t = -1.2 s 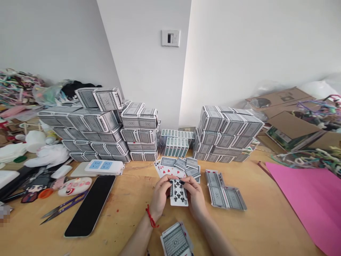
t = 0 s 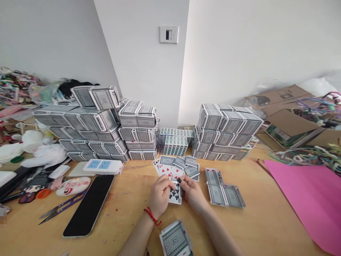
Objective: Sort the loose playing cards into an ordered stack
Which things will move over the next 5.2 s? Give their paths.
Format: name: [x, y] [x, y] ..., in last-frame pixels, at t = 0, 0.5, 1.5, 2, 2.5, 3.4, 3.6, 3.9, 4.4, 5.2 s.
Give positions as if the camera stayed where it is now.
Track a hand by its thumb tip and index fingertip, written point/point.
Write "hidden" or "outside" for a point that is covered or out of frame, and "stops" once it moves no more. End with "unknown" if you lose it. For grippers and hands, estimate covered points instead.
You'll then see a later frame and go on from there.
ten of clubs playing card: [175, 192] [174, 190] [173, 190] [175, 192] [174, 191] [173, 192] [174, 188] [175, 181] [178, 183] [176, 184]
left hand: [170, 185]/[175, 193] [171, 182]/[174, 175] [170, 180]/[173, 182] [172, 182]/[173, 186] [172, 181]/[173, 184] [171, 179]/[172, 186] [172, 178]/[173, 179] [171, 180]/[168, 175] [174, 182]/[172, 176] [170, 179]/[171, 175]
right hand: [181, 180]/[179, 184] [181, 180]/[180, 182] [180, 182]/[178, 187] [178, 183]/[178, 188] [178, 183]/[177, 186] [178, 183]/[177, 185] [181, 180]/[179, 181] [184, 178]/[182, 175] stops

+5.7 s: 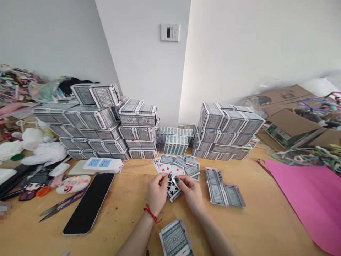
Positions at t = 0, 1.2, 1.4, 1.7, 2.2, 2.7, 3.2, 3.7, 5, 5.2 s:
ten of clubs playing card: [173, 188] [175, 181] [176, 183] [177, 184] [176, 185] [177, 187] [178, 187] [177, 188] [176, 191] [176, 192]
left hand: [169, 177]/[170, 178] [169, 179]/[170, 174] [171, 181]/[173, 180] [171, 181]/[172, 181] [170, 182]/[171, 181] [171, 182]/[172, 182] [171, 182]/[172, 182] [171, 182]/[172, 182] [173, 186]/[171, 186] [173, 185]/[171, 186]
right hand: [178, 181]/[175, 180] [183, 179]/[182, 177] [183, 179]/[183, 179] [184, 180]/[184, 178] [183, 181]/[183, 178] [184, 181]/[183, 180] [183, 181]/[182, 180] [183, 182]/[182, 181] [180, 186]/[180, 184] [181, 185]/[180, 185]

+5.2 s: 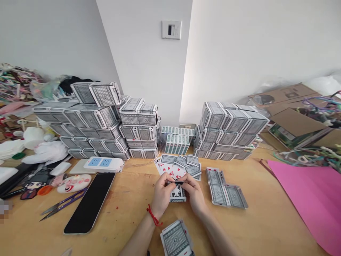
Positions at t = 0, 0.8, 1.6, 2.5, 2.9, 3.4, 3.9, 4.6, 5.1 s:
ten of clubs playing card: [177, 192] [178, 188] [177, 186] [177, 186] [178, 186] [176, 187] [178, 184] [174, 187] [174, 185]
left hand: [174, 185]/[173, 186] [172, 183]/[175, 182] [173, 182]/[173, 180] [171, 181]/[173, 181] [171, 181]/[174, 180] [172, 182]/[171, 181] [173, 181]/[176, 177] [169, 180]/[173, 181] [171, 181]/[176, 175]
right hand: [182, 185]/[182, 185] [183, 183]/[183, 181] [182, 181]/[181, 181] [183, 182]/[181, 180] [184, 181]/[182, 180] [182, 182]/[181, 181] [184, 180]/[184, 177] [181, 176]/[180, 181] [180, 178]/[178, 181]

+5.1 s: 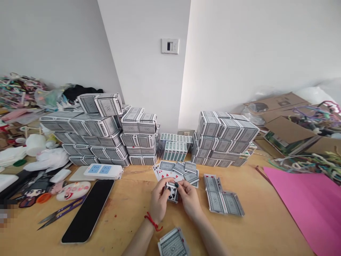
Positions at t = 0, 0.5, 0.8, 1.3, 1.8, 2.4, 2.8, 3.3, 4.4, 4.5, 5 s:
left hand: [169, 189]/[174, 182] [170, 184]/[170, 188] [168, 184]/[169, 187] [170, 188]/[173, 191] [172, 185]/[170, 191] [169, 182]/[168, 189] [173, 186]/[170, 189] [170, 184]/[168, 191] [166, 180]/[167, 184] [165, 179]/[167, 183] [168, 185]/[172, 179]
right hand: [178, 185]/[176, 188] [176, 187]/[173, 189] [175, 188]/[172, 189] [174, 189]/[172, 191] [176, 189]/[174, 190] [174, 190]/[171, 190] [173, 191]/[172, 196] [173, 192]/[171, 197] [170, 193]/[170, 192] [171, 192]/[172, 192] [176, 188]/[173, 185]

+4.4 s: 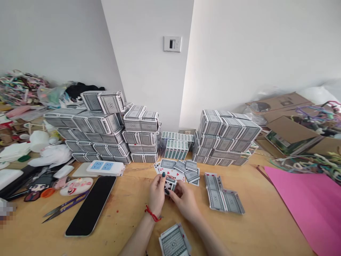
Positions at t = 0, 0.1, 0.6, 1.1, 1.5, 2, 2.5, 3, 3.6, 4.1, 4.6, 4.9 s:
ten of clubs playing card: [170, 185] [171, 184] [173, 183] [176, 184] [177, 187] [179, 187] [180, 188] [168, 174] [177, 183] stops
red hearts playing card: hidden hidden hidden hidden hidden hidden hidden [179, 184] [187, 181] [186, 181] [181, 184] [181, 184]
left hand: [167, 177]/[168, 181] [166, 176]/[168, 180] [169, 182]/[173, 176] [168, 181]/[175, 175] [172, 184]/[178, 176] [173, 184]/[178, 179] [173, 185]/[176, 184] [166, 180]/[164, 177] [181, 193]/[178, 186] [178, 190]/[178, 174] [175, 190]/[178, 175] [175, 190]/[179, 175]
right hand: [171, 189]/[171, 188] [172, 188]/[173, 189] [177, 185]/[174, 182] [181, 182]/[178, 179] [184, 180]/[179, 178] [184, 178]/[176, 179] [183, 178]/[175, 179] [185, 178]/[175, 179] [188, 177]/[185, 176] [188, 177]/[188, 173] [182, 181]/[184, 175] [181, 181]/[182, 176]

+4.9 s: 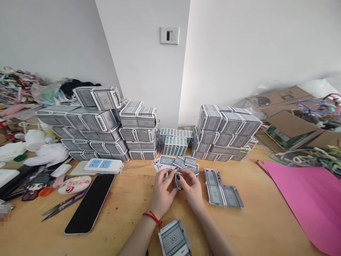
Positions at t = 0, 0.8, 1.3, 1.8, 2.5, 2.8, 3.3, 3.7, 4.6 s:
left hand: [174, 186]/[178, 171] [175, 188]/[177, 171] [174, 187]/[177, 172] [174, 187]/[176, 171] [174, 186]/[177, 173] [174, 187]/[177, 173] [175, 187]/[177, 174] [175, 187]/[178, 174] [180, 191]/[178, 172]
right hand: [180, 177]/[181, 172] [179, 178]/[180, 173] [178, 179]/[178, 173] [180, 178]/[179, 173] [178, 179]/[178, 173] [179, 179]/[178, 173] [178, 179]/[178, 173] [178, 180]/[178, 174] [180, 179]/[175, 177]

